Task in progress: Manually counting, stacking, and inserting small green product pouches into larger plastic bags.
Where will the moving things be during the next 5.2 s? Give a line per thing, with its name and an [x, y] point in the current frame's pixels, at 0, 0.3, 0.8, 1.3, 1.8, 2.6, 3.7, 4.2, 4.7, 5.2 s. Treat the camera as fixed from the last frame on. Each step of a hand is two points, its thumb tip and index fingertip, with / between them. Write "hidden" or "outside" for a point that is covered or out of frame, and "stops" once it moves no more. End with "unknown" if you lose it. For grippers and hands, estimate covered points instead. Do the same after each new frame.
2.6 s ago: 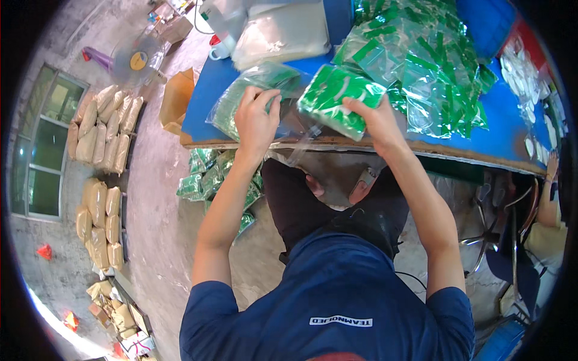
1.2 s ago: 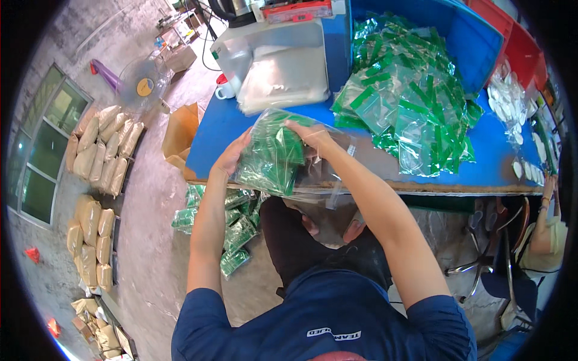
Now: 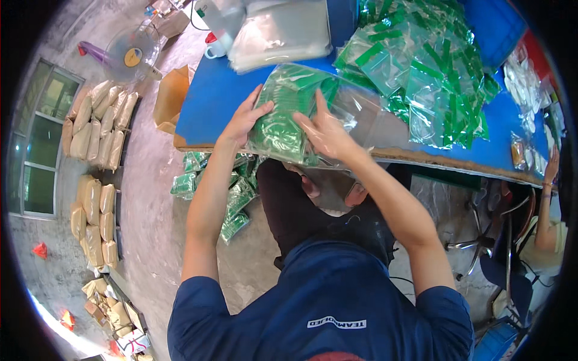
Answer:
large clear plastic bag of green pouches: [294, 115] [301, 119] [318, 125] [311, 114] [304, 112] [299, 113] [294, 118] [291, 120] [306, 117] [315, 120]
left hand: [275, 99]/[268, 87] [280, 105]/[271, 82] [297, 88]/[304, 78] [282, 105]/[283, 84] [291, 185]/[283, 183] [288, 190]/[281, 189] [277, 199]/[278, 201] [238, 152]/[234, 142] [273, 108]/[253, 90] [245, 148]/[245, 141]
right hand: [304, 120]/[329, 95] [306, 145]/[317, 108] [320, 115]/[324, 114] [303, 160]/[302, 149] [274, 148]/[271, 142] [282, 168]/[277, 159] [312, 170]/[308, 160] [291, 201]/[293, 197] [458, 245]/[459, 243] [385, 156]/[383, 144]

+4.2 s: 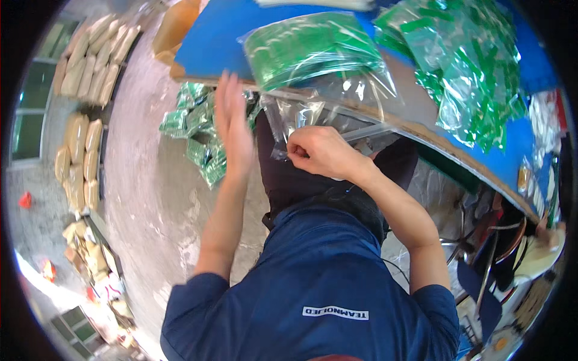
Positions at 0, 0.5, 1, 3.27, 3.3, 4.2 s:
large clear plastic bag of green pouches: [314, 65] [328, 66] [342, 71] [310, 72] [311, 73] [305, 77]
left hand: [245, 89]/[241, 78] [294, 48]/[273, 26] [252, 87]/[254, 79] [207, 63]/[216, 70] [210, 61]/[217, 71] [252, 60]/[235, 51]
right hand: [297, 155]/[299, 151] [446, 241]/[447, 239] [408, 131]/[409, 118] [371, 70]/[363, 89] [371, 70]/[363, 89] [327, 62]/[359, 44]

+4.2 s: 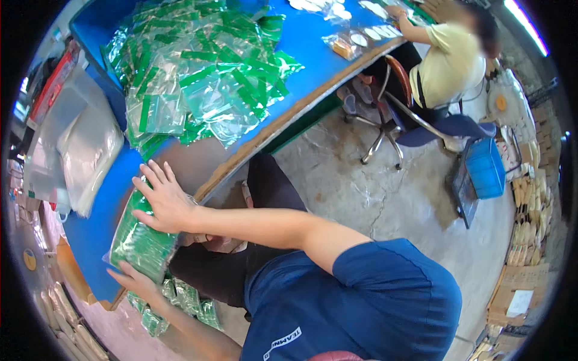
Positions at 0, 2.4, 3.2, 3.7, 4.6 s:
stack of green and clear pouches: hidden hidden [189, 209] [174, 216] [166, 238]
right hand: [138, 219]/[135, 183] [180, 150]/[177, 114] [208, 200]/[197, 181] [177, 174]/[170, 163] [188, 195]/[169, 173]

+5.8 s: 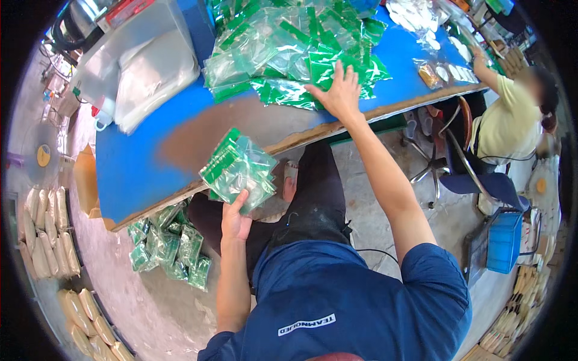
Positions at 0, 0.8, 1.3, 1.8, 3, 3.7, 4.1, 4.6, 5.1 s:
stack of green and clear pouches: [238, 170] [242, 164] [240, 184] [236, 197] [214, 192] [167, 196] [155, 191] [167, 159] [187, 139]
small green pouch: hidden hidden hidden hidden [235, 99] [184, 151] hidden hidden hidden
few green pouches: [332, 72] [332, 72] [332, 88] [344, 89] hidden hidden hidden hidden hidden
left hand: [246, 192]/[244, 178] [242, 183]/[245, 170] [244, 207]/[241, 187] [235, 221]/[234, 198] [221, 211]/[215, 195] [177, 206]/[169, 195] [172, 192]/[169, 188] [186, 170]/[172, 163] [200, 155]/[166, 136]
right hand: [309, 86]/[338, 63] [295, 106]/[308, 71] [338, 85]/[352, 71] [351, 84]/[366, 72] [248, 97]/[246, 87] [189, 154]/[177, 150] [174, 182]/[170, 175] [188, 152]/[172, 112] [204, 158]/[200, 125]

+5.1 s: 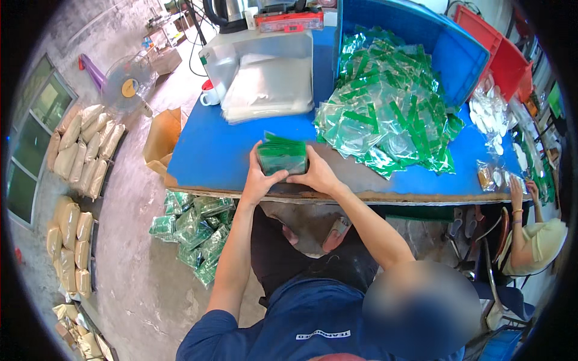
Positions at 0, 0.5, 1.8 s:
stack of green and clear pouches: [283, 155] [275, 186] [282, 203]
left hand: [289, 173]/[266, 143] [282, 202]/[277, 189] [281, 221]/[283, 208]
right hand: [290, 177]/[297, 150] [316, 148]/[325, 123] [314, 182]/[322, 167]

